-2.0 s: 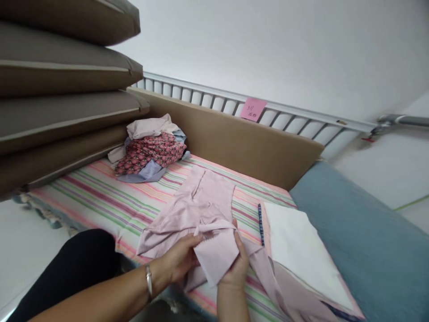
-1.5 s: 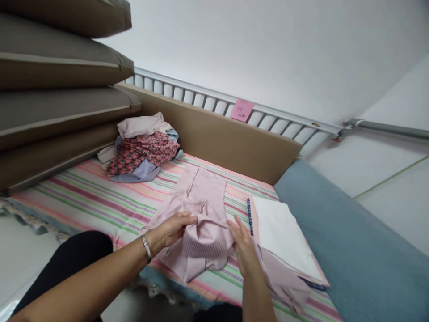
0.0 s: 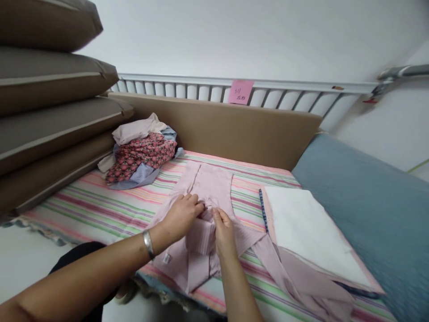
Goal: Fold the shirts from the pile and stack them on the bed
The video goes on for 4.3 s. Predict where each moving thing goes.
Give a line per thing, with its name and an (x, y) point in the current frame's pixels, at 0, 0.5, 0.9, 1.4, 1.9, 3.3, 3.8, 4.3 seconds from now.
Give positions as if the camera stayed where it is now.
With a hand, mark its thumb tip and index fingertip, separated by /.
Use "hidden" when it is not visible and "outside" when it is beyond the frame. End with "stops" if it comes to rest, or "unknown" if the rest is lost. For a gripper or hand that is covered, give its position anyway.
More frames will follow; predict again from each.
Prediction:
pink ribbed long-sleeve shirt: (201, 224) (201, 222) (200, 223) (200, 223) (201, 222) (191, 224) (191, 225) (186, 207)
left hand: (200, 212)/(203, 213) (197, 200)/(195, 201) (200, 206)/(200, 206) (197, 206)/(198, 206) (201, 215)/(201, 209) (145, 233)/(152, 233) (164, 233)/(161, 236) (168, 235)/(164, 236)

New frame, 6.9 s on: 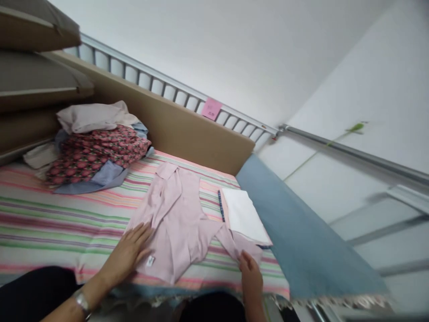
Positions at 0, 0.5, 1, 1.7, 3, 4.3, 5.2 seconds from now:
pink ribbed long-sleeve shirt: (178, 222) (180, 224) (182, 228) (180, 223) (166, 219) (177, 207) (174, 218)
left hand: (151, 248)/(155, 230) (149, 255)/(156, 235) (164, 248)/(164, 224) (184, 184)/(184, 180) (132, 164)/(130, 166) (190, 178)/(188, 177) (187, 241)/(187, 241)

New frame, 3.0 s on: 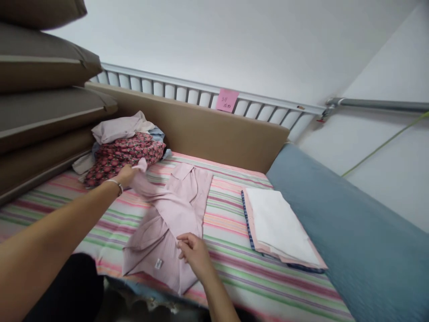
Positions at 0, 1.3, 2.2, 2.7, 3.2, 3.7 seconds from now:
pink ribbed long-sleeve shirt: (174, 219) (189, 207) (180, 218) (180, 219) (180, 216) (180, 221)
left hand: (142, 165)/(141, 166) (206, 176)/(204, 176) (193, 244)/(195, 245) (178, 243)/(181, 245) (193, 298)/(194, 267) (200, 301)/(202, 271)
right hand: (180, 241)/(177, 238) (180, 226)/(177, 227) (219, 222)/(217, 222) (192, 242)/(193, 244) (197, 249)/(202, 256) (201, 262)/(198, 259)

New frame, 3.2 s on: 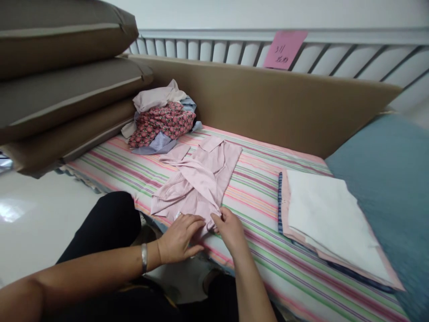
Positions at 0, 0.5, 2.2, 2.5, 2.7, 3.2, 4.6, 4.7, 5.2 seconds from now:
left hand: (202, 247)/(207, 225) (209, 252)/(215, 232) (157, 150)/(156, 153) (150, 150)/(150, 152) (150, 157)/(155, 152) (150, 138)/(149, 141) (145, 114)/(142, 117) (145, 107)/(141, 110) (137, 101)/(132, 100)
right hand: (212, 213)/(216, 219) (215, 224)/(213, 221) (202, 203)/(202, 208) stops

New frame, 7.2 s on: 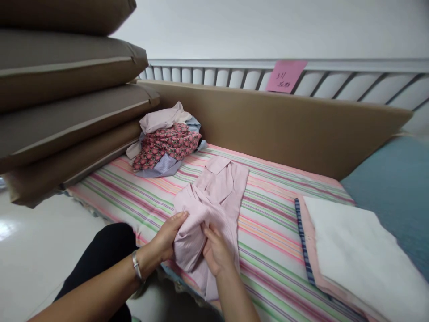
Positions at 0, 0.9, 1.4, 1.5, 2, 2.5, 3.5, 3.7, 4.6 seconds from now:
pink ribbed long-sleeve shirt: (209, 217) (191, 210) (186, 210) (183, 209) (176, 208) (167, 207) (175, 209) (187, 214) (212, 213)
left hand: (190, 214)/(194, 216) (179, 190)/(184, 196) (175, 184)/(177, 186) (170, 182)/(171, 180) (168, 179)/(167, 186) (166, 175)/(167, 184) (166, 178)/(169, 182) (165, 165)/(165, 167) (188, 130)/(191, 117)
right hand: (203, 223)/(201, 217) (191, 198)/(184, 194) (189, 189)/(175, 189) (190, 189)/(177, 188) (180, 191)/(181, 188) (163, 192)/(172, 189) (178, 192)/(181, 187) (208, 221)/(210, 219) (202, 239)/(207, 221)

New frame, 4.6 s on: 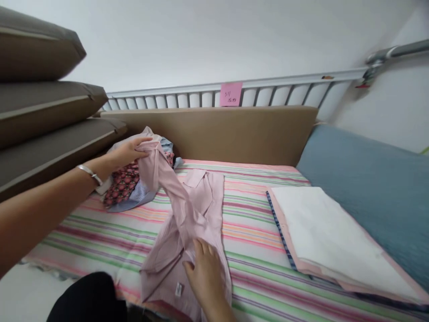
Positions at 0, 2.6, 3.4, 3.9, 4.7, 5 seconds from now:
pink ribbed long-sleeve shirt: (191, 231) hidden (195, 239) (188, 242) outside (161, 297)

